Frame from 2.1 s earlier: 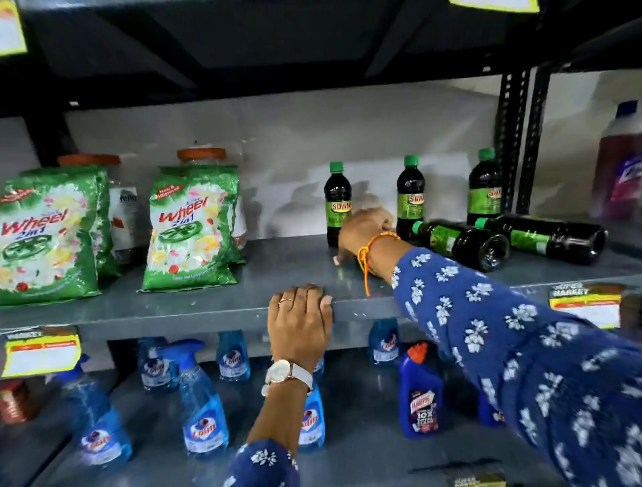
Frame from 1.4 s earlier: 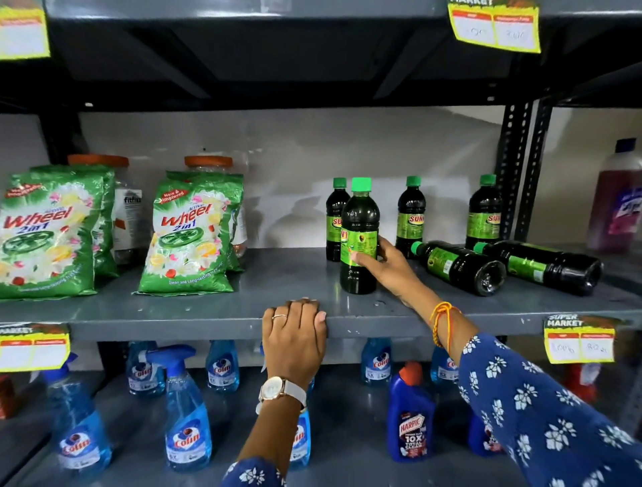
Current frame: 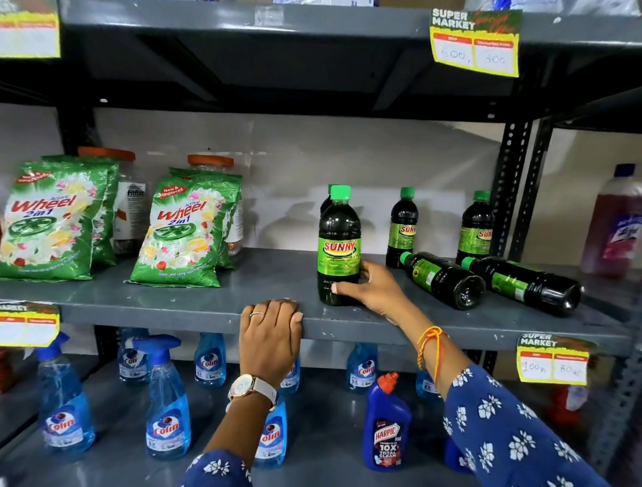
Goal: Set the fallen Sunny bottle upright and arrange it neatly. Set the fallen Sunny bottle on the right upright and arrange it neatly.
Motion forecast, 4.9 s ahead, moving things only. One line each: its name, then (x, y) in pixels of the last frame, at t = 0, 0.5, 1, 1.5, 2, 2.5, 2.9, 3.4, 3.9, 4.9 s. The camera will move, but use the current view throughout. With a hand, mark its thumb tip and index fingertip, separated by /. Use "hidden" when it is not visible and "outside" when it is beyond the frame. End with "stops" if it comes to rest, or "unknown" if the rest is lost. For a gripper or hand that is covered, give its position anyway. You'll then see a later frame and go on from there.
dark Sunny bottle with green cap and label: (443, 279) (443, 279) (443, 279) (426, 264) (440, 248) (430, 250) (431, 250) (443, 259) (450, 261) (463, 263)
dark Sunny bottle with green cap and label: (525, 284) (525, 284) (525, 284) (525, 284) (525, 284) (525, 284) (525, 284) (525, 284) (525, 284) (534, 255)
left hand: (295, 306)/(290, 312) (295, 306)/(289, 311) (349, 314)/(339, 300) (420, 309)/(410, 321) (418, 308)/(410, 316) (418, 307)/(410, 316) (417, 308)/(409, 317) (419, 309)/(411, 321) (420, 309)/(410, 319) (546, 306)/(524, 332)
right hand: (330, 288)/(335, 268) (334, 295)/(338, 274) (388, 246)/(406, 240) (426, 270)/(442, 251) (431, 262)/(444, 254) (429, 285)/(442, 262) (427, 285)/(442, 260) (443, 295)/(449, 264) (451, 300)/(452, 273) (522, 256)/(525, 261)

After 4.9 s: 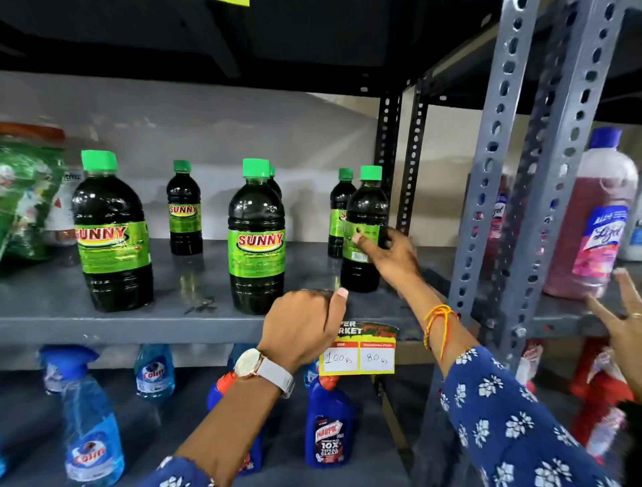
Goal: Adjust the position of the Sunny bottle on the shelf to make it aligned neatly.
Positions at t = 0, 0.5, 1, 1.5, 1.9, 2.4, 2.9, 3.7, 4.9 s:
dark Sunny bottle with green cap and label: (257, 244) (257, 244) (257, 244) (257, 244) (257, 244) (257, 244) (257, 244) (260, 238) (243, 246)
dark Sunny bottle with green cap and label: (365, 234) (363, 234) (360, 233) (357, 233) (357, 234) (371, 242) (373, 243) (367, 250) (367, 250)
left hand: (342, 289)/(323, 320) (341, 290)/(321, 322) (341, 291)/(326, 321) (337, 290)/(324, 323) (336, 293)/(325, 320) (336, 293)/(324, 324) (337, 288)/(328, 316) (148, 286)/(97, 264) (113, 289)/(22, 251)
right hand: (345, 235)/(359, 241) (346, 267)/(364, 240) (348, 264)/(358, 240) (346, 262)/(370, 238) (341, 267)/(364, 239) (361, 278)/(377, 245) (358, 281)/(378, 248) (225, 301)/(275, 267) (244, 295)/(311, 236)

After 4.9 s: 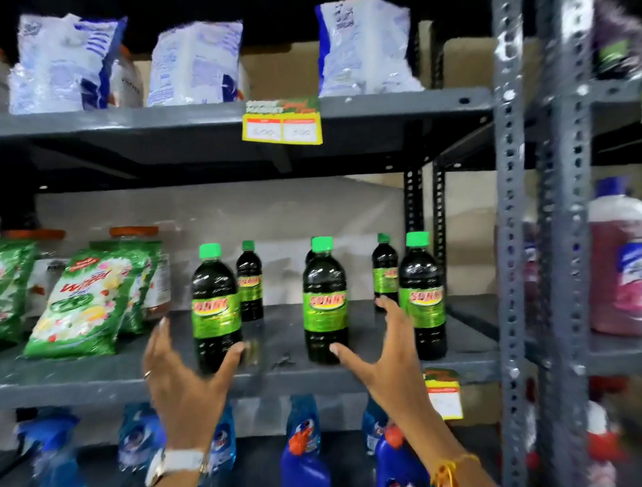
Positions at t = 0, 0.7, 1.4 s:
left hand: (241, 344)/(172, 320) (353, 343)/(308, 332) (356, 349)/(306, 325)
right hand: (331, 343)/(375, 292) (405, 347)/(422, 313) (407, 338)/(433, 301)

